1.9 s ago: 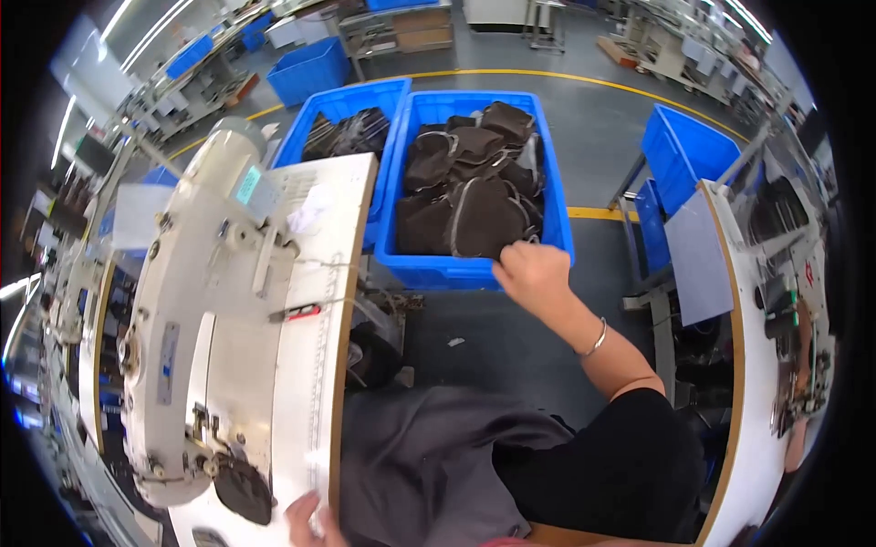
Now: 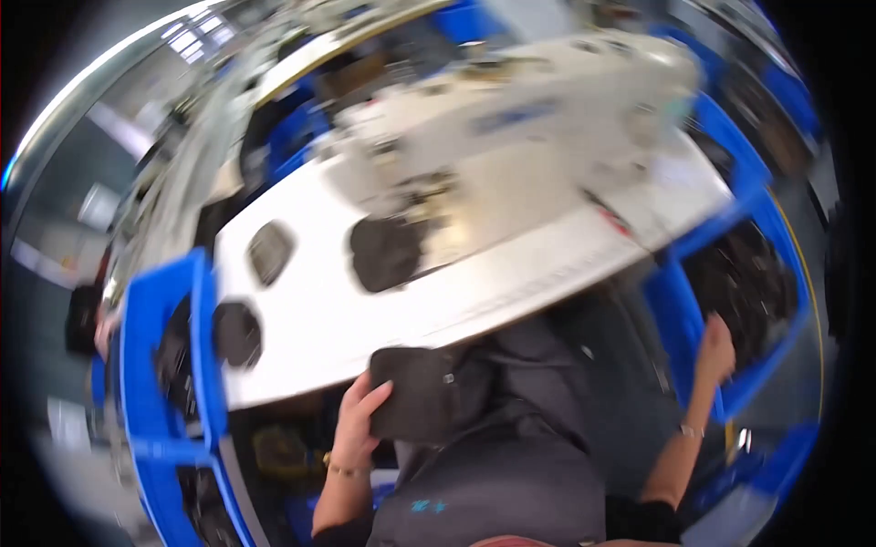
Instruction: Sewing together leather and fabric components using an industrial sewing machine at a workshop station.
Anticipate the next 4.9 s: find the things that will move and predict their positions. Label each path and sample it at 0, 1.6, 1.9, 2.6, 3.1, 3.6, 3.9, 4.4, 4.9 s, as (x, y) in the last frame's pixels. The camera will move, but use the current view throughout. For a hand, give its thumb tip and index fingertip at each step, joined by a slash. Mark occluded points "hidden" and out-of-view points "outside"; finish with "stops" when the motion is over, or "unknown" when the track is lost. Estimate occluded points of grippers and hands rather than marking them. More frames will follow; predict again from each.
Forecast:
dark brown zippered pouch: (386, 252) (390, 267) (389, 259) (387, 259) (386, 259) (400, 256) (395, 261) (393, 259) (398, 264)
left hand: (392, 381)/(396, 360) (396, 257)/(396, 244) (396, 249)/(402, 234) (385, 247)/(385, 233) (388, 244)/(389, 230) (391, 253)/(401, 234) (392, 254)/(399, 238) (388, 257)/(395, 241) (403, 265)/(403, 243)
right hand: (720, 331)/(722, 325) (420, 267)/(428, 258) (400, 253)/(413, 248) (385, 247)/(408, 249) (394, 254)/(407, 251) (410, 252)/(424, 248) (414, 259)/(423, 254) (415, 251)/(422, 246) (418, 262)/(428, 256)

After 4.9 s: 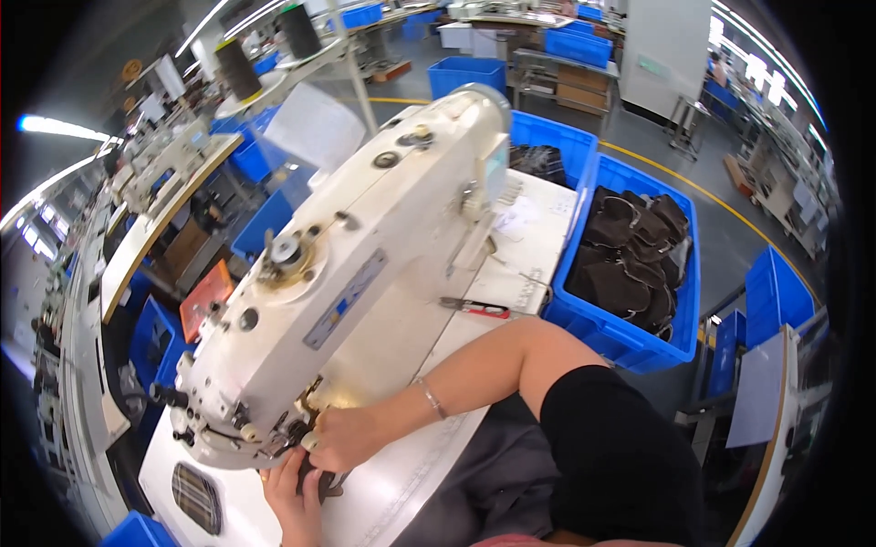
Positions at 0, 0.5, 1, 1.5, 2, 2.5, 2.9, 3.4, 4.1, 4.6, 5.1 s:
dark brown zippered pouch: (309, 473) (324, 474) (329, 467) (323, 457) (321, 454) (318, 449) (323, 448) (325, 450) (316, 449) (311, 476) (306, 481)
left hand: (313, 471)/(300, 453) (319, 462)/(315, 453) (326, 472)/(323, 456) (328, 463)/(321, 448) (326, 456)/(316, 447) (331, 458)/(318, 447) (324, 460)/(316, 448) (322, 458)/(317, 445) (312, 448)/(300, 442) (309, 446)/(299, 436) (301, 447)/(290, 433)
right hand: (324, 460)/(328, 450) (354, 457)/(355, 450) (379, 465)/(358, 454) (377, 464)/(358, 455) (374, 465)/(347, 453) (368, 456)/(365, 451) (376, 457)/(347, 450) (371, 466)/(345, 456) (366, 448)/(364, 444) (370, 449)/(367, 446) (363, 456)/(336, 448)

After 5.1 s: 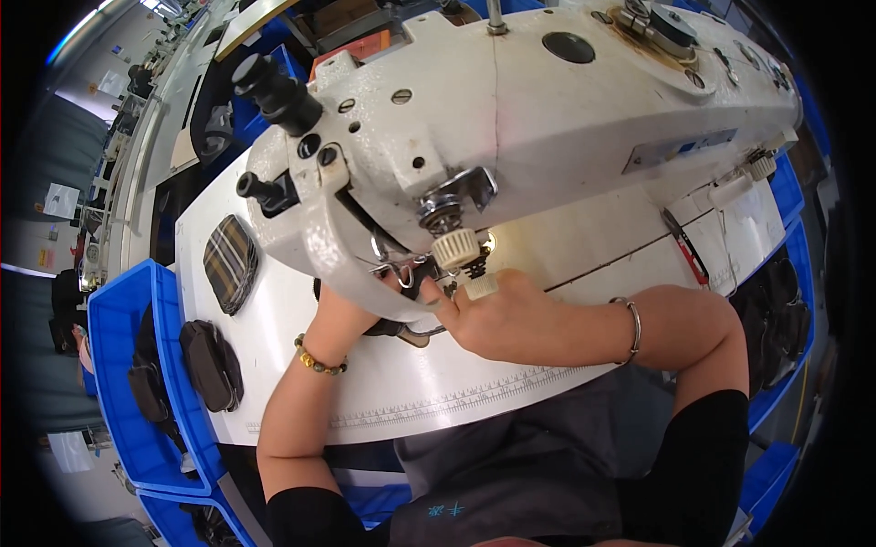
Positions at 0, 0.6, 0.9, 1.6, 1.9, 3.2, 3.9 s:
dark brown zippered pouch: (383, 308) (397, 320) (406, 326) (404, 327) (423, 312) (419, 296) (387, 291)
left hand: (400, 263)/(397, 239) (421, 267)/(399, 246) (418, 269)/(396, 249) (405, 268)/(390, 246) (436, 340)/(435, 288) (423, 298)/(428, 278) (378, 283)/(373, 260)
right hand: (470, 315)/(449, 290) (465, 304)/(468, 298) (466, 308)/(468, 305) (470, 331)/(451, 306) (480, 344)/(455, 310) (462, 310)/(471, 304) (429, 290)/(435, 283)

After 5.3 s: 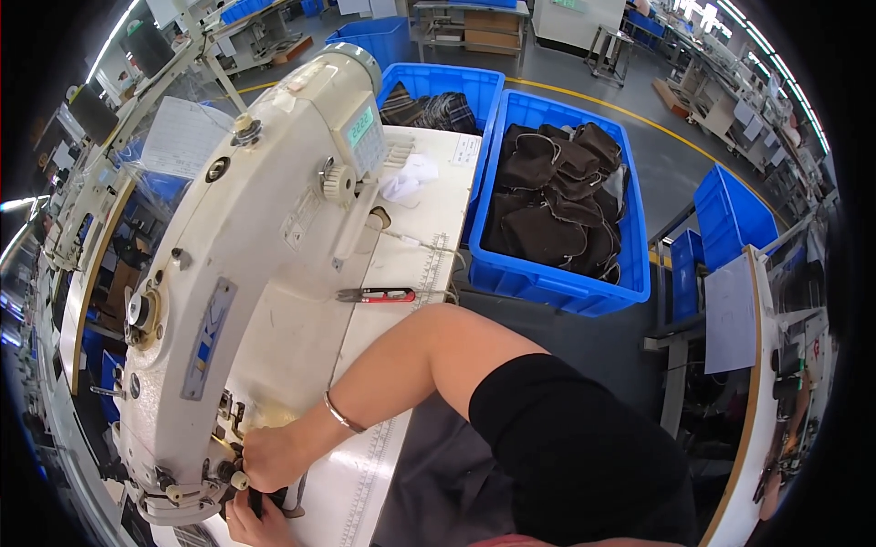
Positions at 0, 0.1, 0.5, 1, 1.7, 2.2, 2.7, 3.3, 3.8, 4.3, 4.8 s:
dark brown zippered pouch: (263, 498) (261, 504) (266, 509) (264, 509) (278, 492) (289, 490) (275, 482) (272, 476) (268, 493) (271, 494) (283, 507)
left hand: (253, 485)/(245, 489) (246, 494)/(234, 489) (253, 500)/(241, 487) (256, 492)/(247, 481) (275, 487)/(264, 481) (284, 491)/(276, 480) (273, 480)/(262, 468) (269, 482)/(262, 476) (274, 475)/(260, 474) (269, 478)/(261, 468) (267, 476)/(257, 466)
right hand: (267, 479)/(271, 470) (269, 486)/(271, 476) (265, 492)/(268, 479) (275, 496)/(281, 481) (330, 486)/(316, 478) (339, 483)/(326, 478) (324, 471)/(318, 467) (319, 472)/(316, 469) (322, 474)/(316, 472) (311, 459)/(292, 459) (323, 460)/(314, 457)

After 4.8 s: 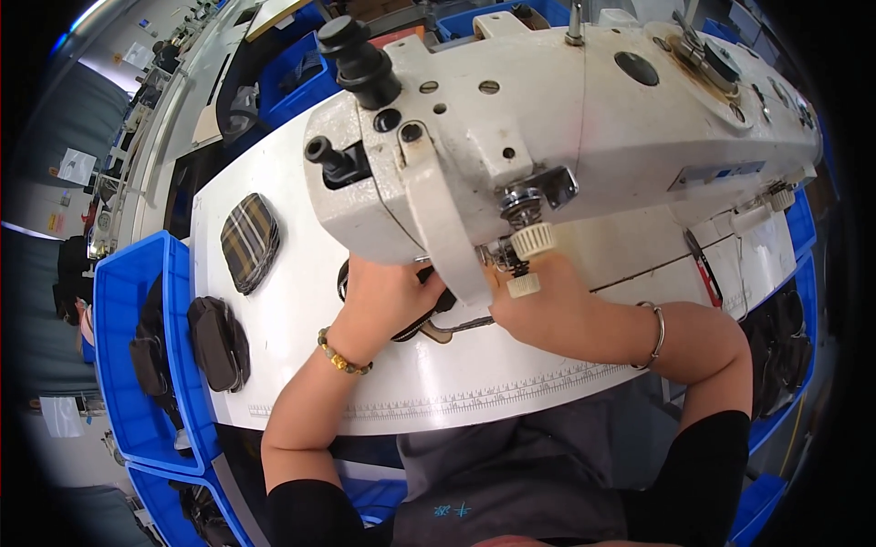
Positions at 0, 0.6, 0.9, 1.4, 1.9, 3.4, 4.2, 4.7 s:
dark brown zippered pouch: (411, 304) (420, 336) (425, 337) (429, 337) (447, 323) (436, 307) (434, 310) (439, 295)
left hand: (442, 267)/(448, 250) (442, 265)/(428, 241) (450, 266)/(428, 245) (450, 261)/(430, 245) (448, 302)/(432, 260) (424, 306)/(439, 291) (431, 302)/(441, 288) (443, 339)/(469, 303)
right hand: (496, 307)/(496, 298) (497, 319)/(482, 299) (493, 290)/(486, 278) (496, 310)/(495, 304) (496, 301)/(505, 301) (497, 336)/(488, 308) (487, 347)/(483, 324) (491, 367)/(490, 341)

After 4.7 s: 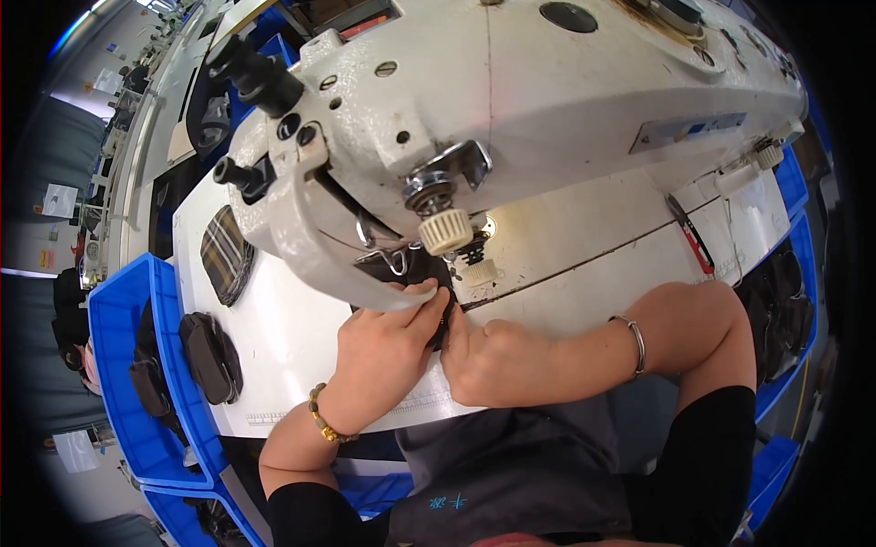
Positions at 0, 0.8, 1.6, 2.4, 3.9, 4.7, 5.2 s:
left hand: (422, 331)/(444, 293) (419, 289)/(431, 257) (405, 279)/(416, 265) (417, 295)/(438, 280) (397, 284)/(425, 260) (410, 280)/(427, 257) (410, 285)/(415, 260)
right hand: (474, 356)/(470, 329) (470, 318)/(471, 302) (483, 295)/(485, 278) (487, 326)/(459, 287) (470, 306)/(464, 293) (473, 300)/(470, 294) (472, 296)/(474, 291)

